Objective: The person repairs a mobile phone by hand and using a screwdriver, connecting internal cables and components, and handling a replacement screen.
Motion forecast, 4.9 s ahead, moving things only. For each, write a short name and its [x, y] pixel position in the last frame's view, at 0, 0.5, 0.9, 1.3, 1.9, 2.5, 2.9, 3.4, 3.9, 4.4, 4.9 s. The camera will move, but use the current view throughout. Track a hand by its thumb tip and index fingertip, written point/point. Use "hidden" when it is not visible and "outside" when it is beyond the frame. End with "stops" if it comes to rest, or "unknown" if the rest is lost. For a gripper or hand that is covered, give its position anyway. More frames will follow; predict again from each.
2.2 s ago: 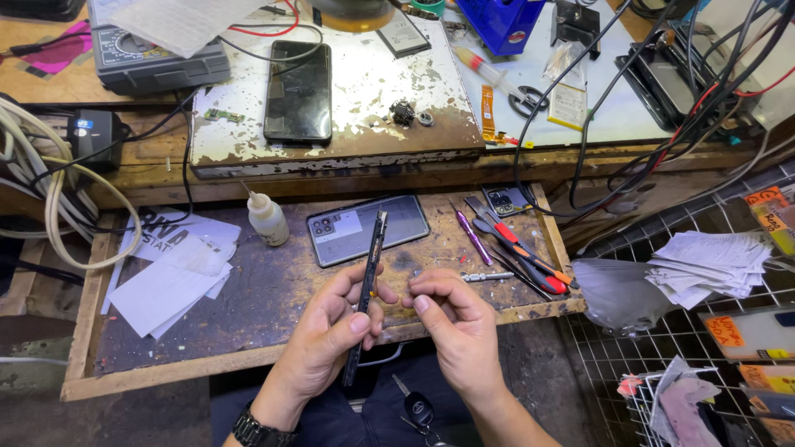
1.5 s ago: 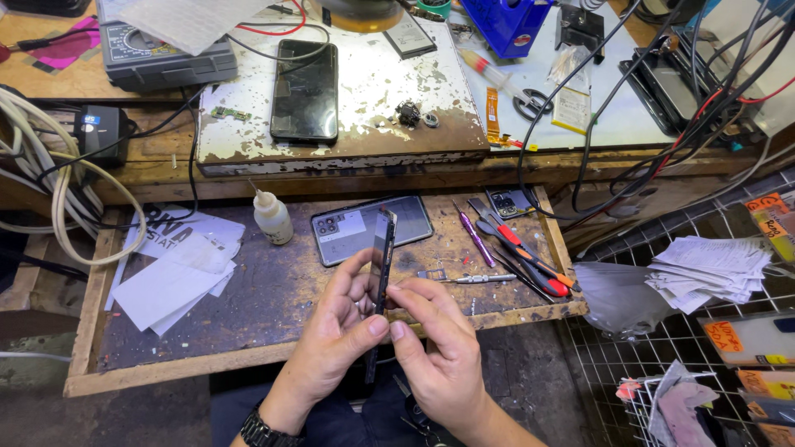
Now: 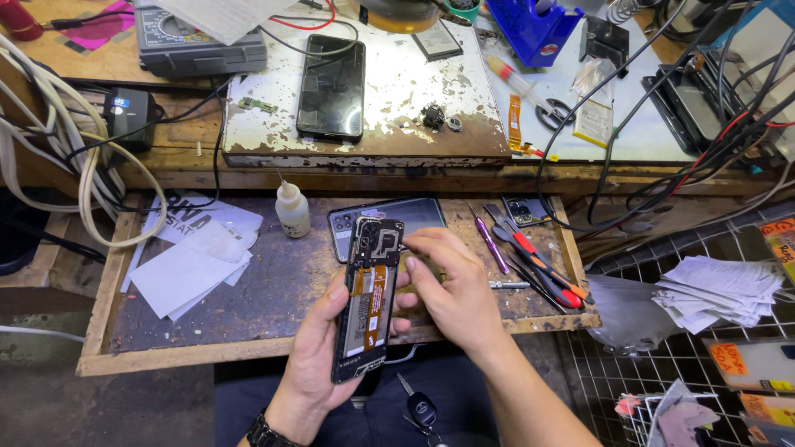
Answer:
black smartphone with back cover removed: [368, 300] [374, 304] [374, 301] [376, 294] [380, 289] [385, 295] [395, 300] stops
left hand: [339, 285]/[381, 262] [343, 287]/[389, 263] [342, 286]/[397, 267] [355, 282]/[388, 261] [358, 280]/[390, 262] [378, 292]/[387, 257] [409, 319]/[386, 258] [414, 323]/[382, 259] [415, 323]/[385, 261] [410, 321]/[383, 267] [413, 323]/[387, 269]
right hand: [414, 263]/[410, 245] [436, 262]/[434, 249] [437, 264]/[434, 252] [434, 280]/[431, 264] [380, 305]/[382, 281] [393, 297]/[393, 280] [405, 297]/[407, 290] [423, 292]/[415, 291] [423, 295]/[416, 291] [424, 299]/[417, 291] [423, 302]/[418, 294]

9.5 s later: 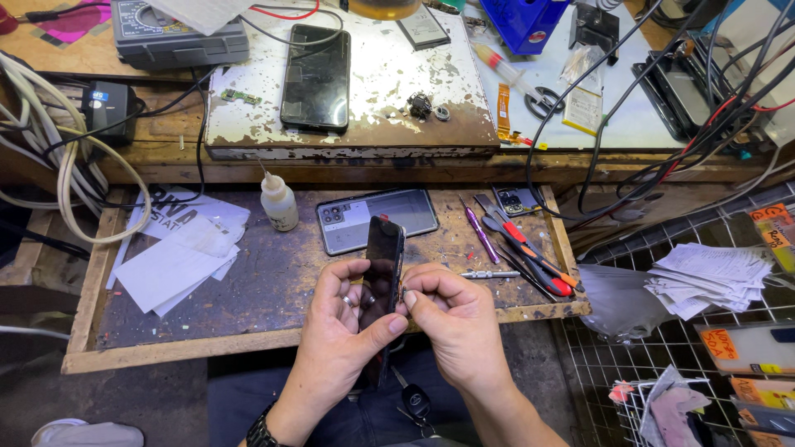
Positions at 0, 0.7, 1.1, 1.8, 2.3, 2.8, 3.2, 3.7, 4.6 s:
black smartphone with back cover removed: [381, 299] [381, 298] [382, 299] [381, 298] [382, 299] [381, 298] [356, 303] [307, 310] [379, 265]
left hand: [400, 319]/[371, 263] [400, 320]/[371, 264] [400, 321]/[371, 263] [399, 320]/[370, 264] [400, 321]/[370, 265] [409, 326]/[368, 268] [370, 317]/[343, 264] [270, 303]/[318, 266] [391, 300]/[361, 268]
right hand: [410, 297]/[406, 291] [411, 298]/[407, 291] [410, 298]/[406, 291] [409, 301]/[406, 297] [410, 301]/[407, 295] [417, 301]/[410, 288] [410, 294]/[401, 287] [381, 293]/[379, 282] [380, 322]/[380, 286]

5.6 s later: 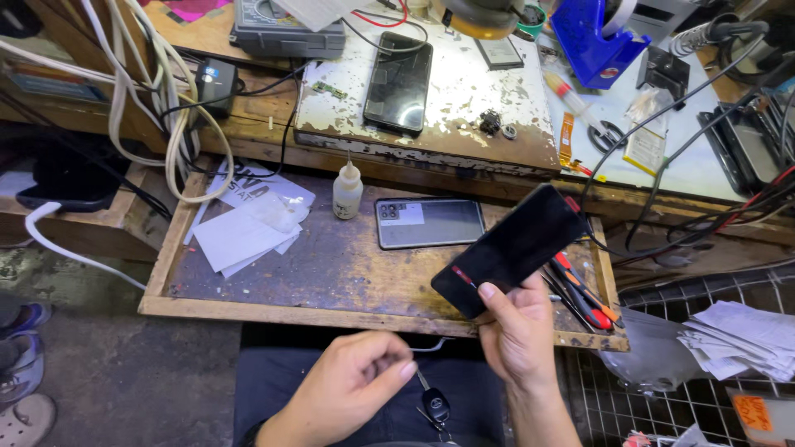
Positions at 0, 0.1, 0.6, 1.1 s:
left hand: [410, 370]/[406, 369] [372, 376]/[369, 373] [287, 279]/[282, 262] [301, 286]/[297, 275]

